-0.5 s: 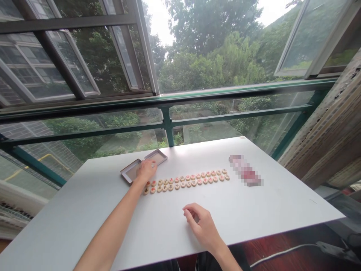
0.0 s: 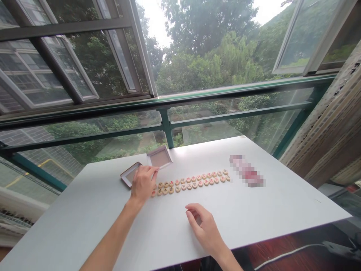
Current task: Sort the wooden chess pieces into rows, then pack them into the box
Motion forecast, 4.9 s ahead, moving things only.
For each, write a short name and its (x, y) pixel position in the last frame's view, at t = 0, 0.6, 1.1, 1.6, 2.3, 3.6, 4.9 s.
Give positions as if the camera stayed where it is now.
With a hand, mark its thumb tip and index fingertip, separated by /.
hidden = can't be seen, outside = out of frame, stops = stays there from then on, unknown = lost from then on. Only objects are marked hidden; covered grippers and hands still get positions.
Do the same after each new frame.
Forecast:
white square box tray: (160, 157) (183, 217) (183, 223) (183, 223) (183, 223) (195, 228) (187, 217)
dark red box lid: (130, 175) (130, 175) (130, 175) (147, 164) (182, 163) stops
left hand: (157, 172)/(159, 170) (172, 242)/(183, 236) (141, 196)/(143, 191) (141, 176)/(143, 174) (178, 174)/(179, 171) (177, 234)/(184, 226) (175, 218)/(174, 208)
right hand: (189, 212)/(186, 210) (199, 204)/(198, 196) (198, 209)/(195, 207) (199, 209)/(196, 210) (201, 210)/(197, 210) (203, 221)/(199, 212) (199, 209)/(197, 206)

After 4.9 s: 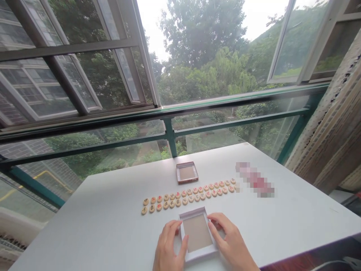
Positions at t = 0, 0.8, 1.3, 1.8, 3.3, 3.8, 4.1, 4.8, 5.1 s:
round wooden chess piece: (190, 192) (190, 192) (189, 193) (189, 191) (209, 213) (209, 210) (209, 210) (208, 212) (188, 218)
left hand: (185, 235)/(183, 223) (182, 236)/(182, 226) stops
right hand: (211, 223)/(207, 220) (209, 216)/(204, 215) (191, 191)/(190, 192) (189, 192)/(189, 190) (211, 214)/(206, 209) (212, 212)/(206, 208) (212, 213)/(206, 208) (209, 211)/(206, 207) (189, 219)/(187, 218)

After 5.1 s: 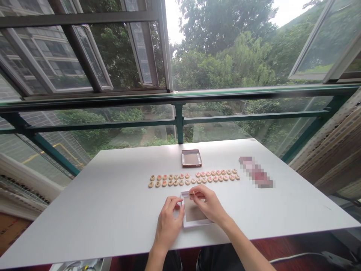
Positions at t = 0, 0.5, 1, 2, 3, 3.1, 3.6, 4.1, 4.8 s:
round wooden chess piece: (192, 194) (186, 198) stops
left hand: (182, 206)/(185, 202) (183, 205)/(184, 197) (183, 206)/(185, 200) (183, 205)/(185, 200) (183, 206)/(185, 201) (183, 205)/(185, 201) (179, 195)/(181, 190) (178, 176)/(178, 174) (178, 174)/(178, 172)
right hand: (192, 195)/(191, 194) (188, 197)/(185, 197) (189, 199)/(187, 199) (216, 195)/(214, 197) (212, 203)/(210, 200) (212, 202)/(210, 200) (214, 200)/(211, 200) stops

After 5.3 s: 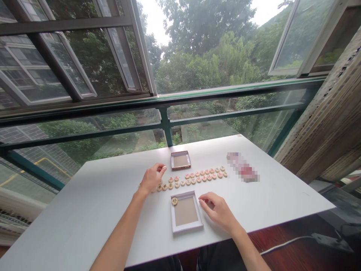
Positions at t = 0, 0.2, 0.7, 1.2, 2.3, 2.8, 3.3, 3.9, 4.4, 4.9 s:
round wooden chess piece: (164, 168) (169, 180) (180, 198) (168, 196) (180, 200) (179, 199) (179, 200) (178, 203) stops
left hand: (166, 169)/(166, 169) (169, 180)/(170, 177) (181, 199)/(182, 196) (167, 198)/(168, 193) (182, 201)/(182, 201) (180, 198)/(181, 199) (180, 201)/(180, 201) (168, 208)/(168, 206) (170, 212)/(170, 207) (169, 213)/(169, 213)

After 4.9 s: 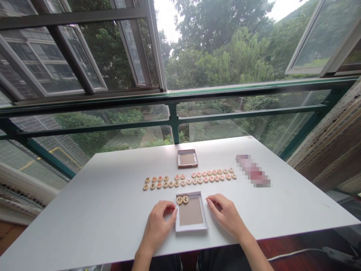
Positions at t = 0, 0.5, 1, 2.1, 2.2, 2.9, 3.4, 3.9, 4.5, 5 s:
round wooden chess piece: (195, 181) (195, 181) (194, 182) (202, 193) (203, 193) (206, 190) (206, 189) (207, 188) stops
left hand: (175, 210)/(175, 210) (173, 209)/(175, 208) (170, 210)/(175, 211) (173, 211)/(175, 209) (174, 210)/(174, 205) (185, 200)/(186, 195) (184, 202)/(185, 196) (187, 202)/(188, 195) (188, 201)/(187, 192) (179, 209)/(179, 203)
right hand: (210, 200)/(207, 203) (210, 196)/(205, 196) (201, 189)/(191, 182) (204, 196)/(199, 193) (205, 196)/(200, 191) (208, 194)/(203, 188) (208, 193)/(204, 187) stops

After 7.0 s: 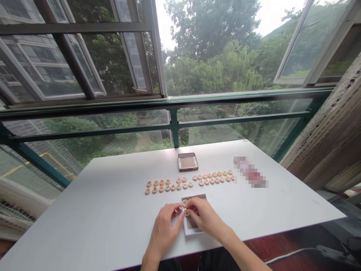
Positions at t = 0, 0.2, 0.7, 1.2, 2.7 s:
right hand: (190, 209)/(187, 211) (190, 209)/(189, 212) (191, 213)/(189, 215) (195, 210)/(192, 212) (210, 200)/(207, 201)

